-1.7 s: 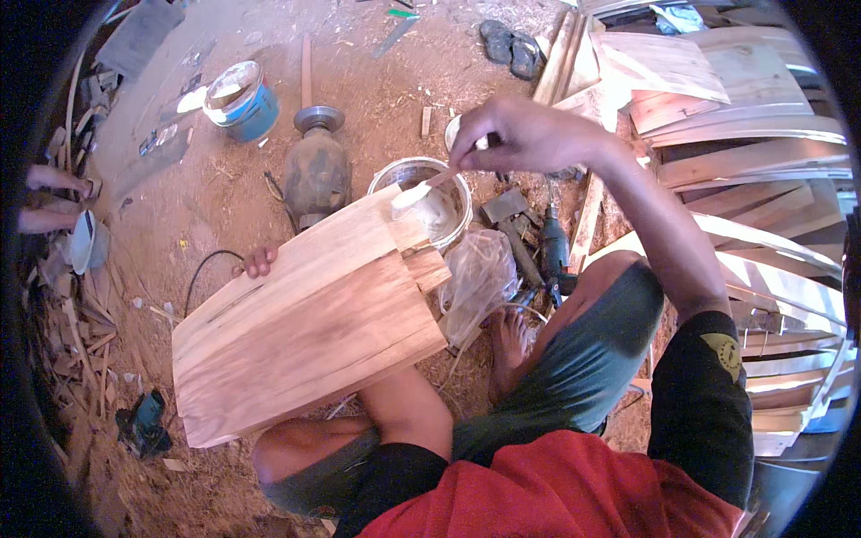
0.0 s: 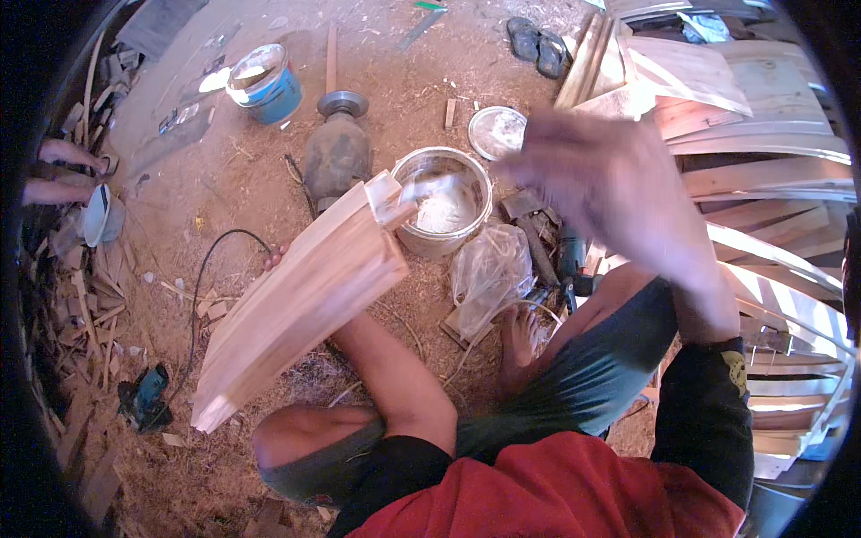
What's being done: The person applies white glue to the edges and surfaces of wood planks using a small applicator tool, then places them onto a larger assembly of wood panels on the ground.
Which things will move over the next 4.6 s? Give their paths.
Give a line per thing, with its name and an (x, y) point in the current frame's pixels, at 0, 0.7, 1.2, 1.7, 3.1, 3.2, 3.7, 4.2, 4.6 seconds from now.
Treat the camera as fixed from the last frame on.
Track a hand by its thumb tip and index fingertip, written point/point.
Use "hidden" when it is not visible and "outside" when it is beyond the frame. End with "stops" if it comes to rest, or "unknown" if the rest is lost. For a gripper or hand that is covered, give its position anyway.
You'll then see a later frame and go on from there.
wide curved wooden panel: hidden (264, 276) (221, 202) hidden (322, 191) stops
thin wooden glue applicator stick: (471, 175) (469, 170) (472, 168) (466, 157) (441, 88) (437, 79) (435, 77) (452, 129) (471, 169)
right hand: (531, 178)/(520, 167) (456, 190)/(456, 189) (485, 160)/(484, 159) (463, 168)/(464, 167) (453, 88)/(443, 82) (446, 81)/(434, 75) (441, 82)/(424, 76) (468, 136)/(450, 129) (492, 166)/(477, 164)

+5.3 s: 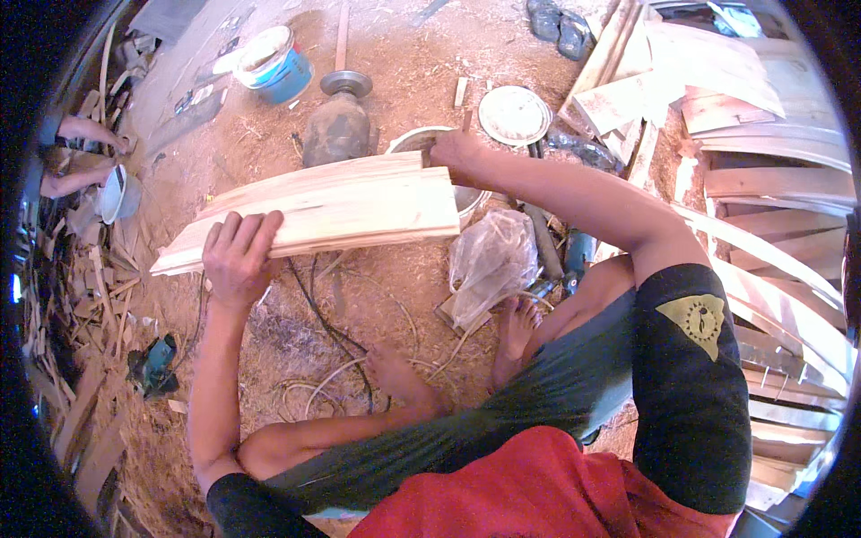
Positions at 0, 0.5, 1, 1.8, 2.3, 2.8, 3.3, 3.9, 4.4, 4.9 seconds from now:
wide curved wooden panel: (323, 208) (326, 215) (328, 216) (324, 215) (325, 212) (323, 210) (322, 209) (306, 160) (180, 159) hidden
thin wooden glue applicator stick: (466, 162) (466, 167) (472, 154) (461, 155) (466, 169) (473, 184) (483, 137) (465, 153) (424, 159) hidden
left hand: (276, 247)/(273, 211) (279, 257)/(280, 216) (278, 254)/(281, 213) (280, 254)/(279, 214) (285, 249)/(279, 212) (284, 250)/(281, 210) (290, 245)/(278, 210) (258, 230)/(235, 198) (161, 201)/(155, 202) unknown
right hand: (444, 169)/(445, 166) (476, 159)/(475, 154) (508, 135)/(498, 136) (484, 154)/(474, 149) (502, 165)/(489, 160) (536, 185)/(525, 176) (506, 125)/(501, 122) (491, 146)/(484, 145) (445, 164)/(434, 149) (710, 357)/(712, 344)

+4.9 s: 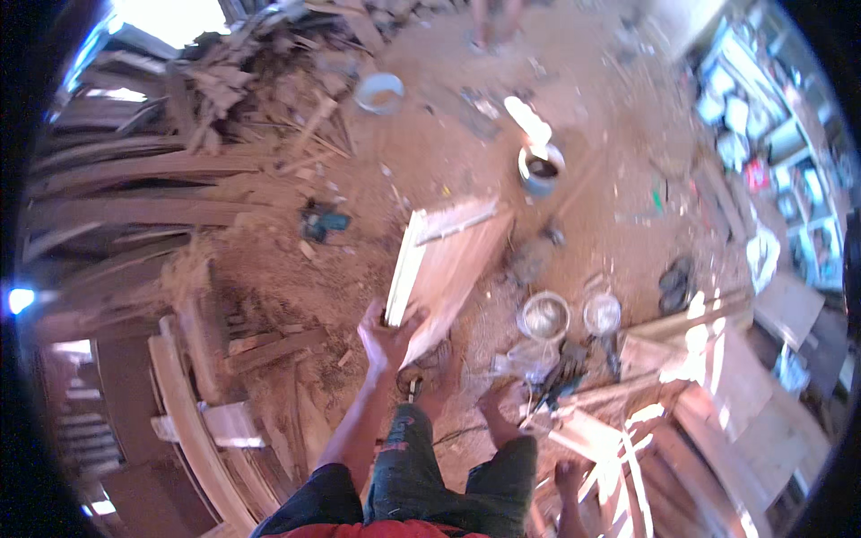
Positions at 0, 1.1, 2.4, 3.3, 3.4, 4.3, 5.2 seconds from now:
wide curved wooden panel: (444, 269) hidden (97, 417) (101, 384) (102, 384) (109, 383) hidden
right hand: (559, 463)/(565, 461) (565, 446)/(569, 444) (443, 522)/(448, 516) (438, 526)/(439, 520) (434, 526)/(437, 520) (442, 513)/(446, 507) (427, 412)/(429, 409)

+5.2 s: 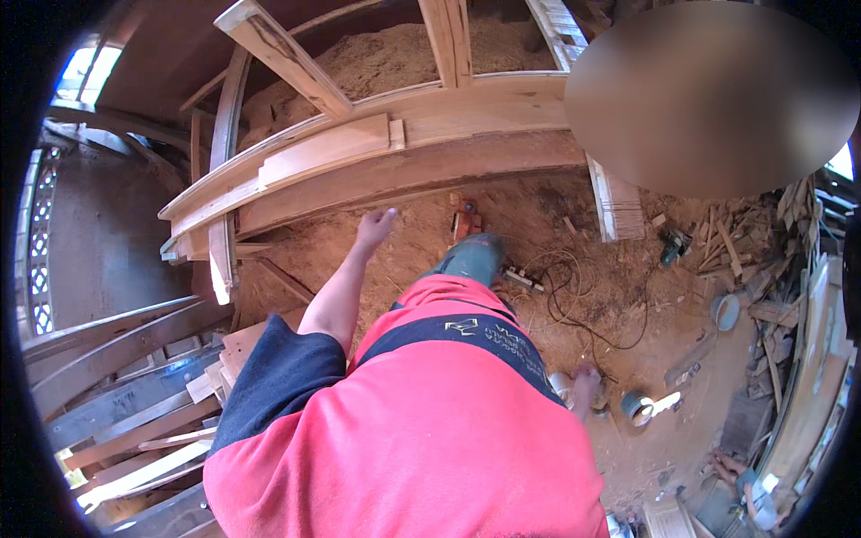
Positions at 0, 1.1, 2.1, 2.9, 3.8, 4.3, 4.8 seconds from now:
narrow curved wooden plank with tenons: (330, 149) (339, 177) (689, 382) (607, 379) (605, 374) (594, 382) (594, 378)
left hand: (395, 210)/(392, 217) (444, 180)/(458, 185) (702, 351)/(699, 337) (621, 363)/(625, 362) (616, 360)/(619, 361) (607, 369)/(610, 370) (607, 361)/(608, 363)
right hand: (580, 365)/(578, 364) (415, 414)/(417, 415) (523, 439)/(520, 438) (556, 403)/(556, 402) (554, 412)/(552, 414) (558, 423)/(559, 423) (566, 418)/(570, 418)

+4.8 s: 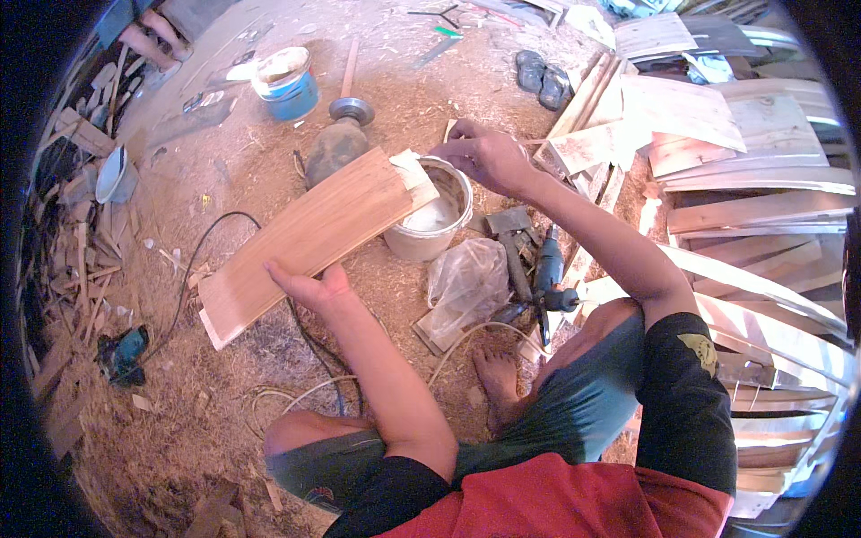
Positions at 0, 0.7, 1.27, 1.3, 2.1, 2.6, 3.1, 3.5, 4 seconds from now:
thin wooden glue applicator stick: (439, 156) (446, 202) (457, 177) (456, 178) (472, 161) (437, 150) (419, 175) (422, 192) (445, 179)
narrow curved wooden plank with tenons: (312, 237) (297, 238) (286, 280) (285, 286) (291, 252) (309, 243) (298, 252) (292, 250) (147, 281)
left hand: (263, 267)/(272, 242) (253, 280)/(257, 254) (230, 281)/(254, 237) (228, 288)/(250, 243) (264, 282)/(259, 253) (274, 279)/(267, 244) (265, 288)/(257, 253) (260, 292)/(250, 259) (227, 281)/(205, 280)
right hand: (449, 163)/(436, 154) (464, 206)/(449, 202) (454, 190)/(454, 189) (450, 193)/(449, 192) (487, 156)/(482, 152) (450, 150)/(439, 145) (441, 180)/(432, 171) (454, 186)/(440, 181) (443, 188)/(446, 189)

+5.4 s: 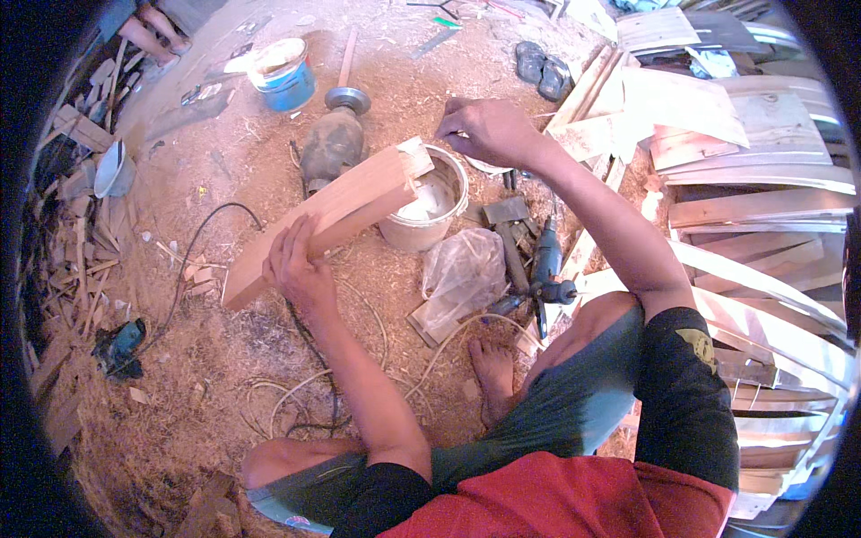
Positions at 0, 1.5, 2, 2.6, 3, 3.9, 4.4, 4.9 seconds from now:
thin wooden glue applicator stick: (439, 139) (444, 172) (441, 126) (435, 149) (399, 129) (435, 164) (432, 135) (431, 131)
narrow curved wooden plank with tenons: (330, 215) (336, 260) (365, 252) (362, 256) (355, 249) (337, 268) (363, 256) (365, 259)
left hand: (313, 251)/(312, 215) (299, 250)/(299, 260) (327, 240)/(329, 250) (322, 247)/(329, 255) (312, 247)/(320, 269) (298, 261)/(309, 273) (322, 247)/(327, 259) (325, 251)/(334, 275)
right hand: (450, 141)/(447, 137) (443, 178)/(443, 175) (464, 121)/(456, 119) (450, 144)/(443, 143) (414, 127)/(402, 124) (425, 181)/(435, 171) (453, 125)/(444, 123) (453, 125)/(439, 123)

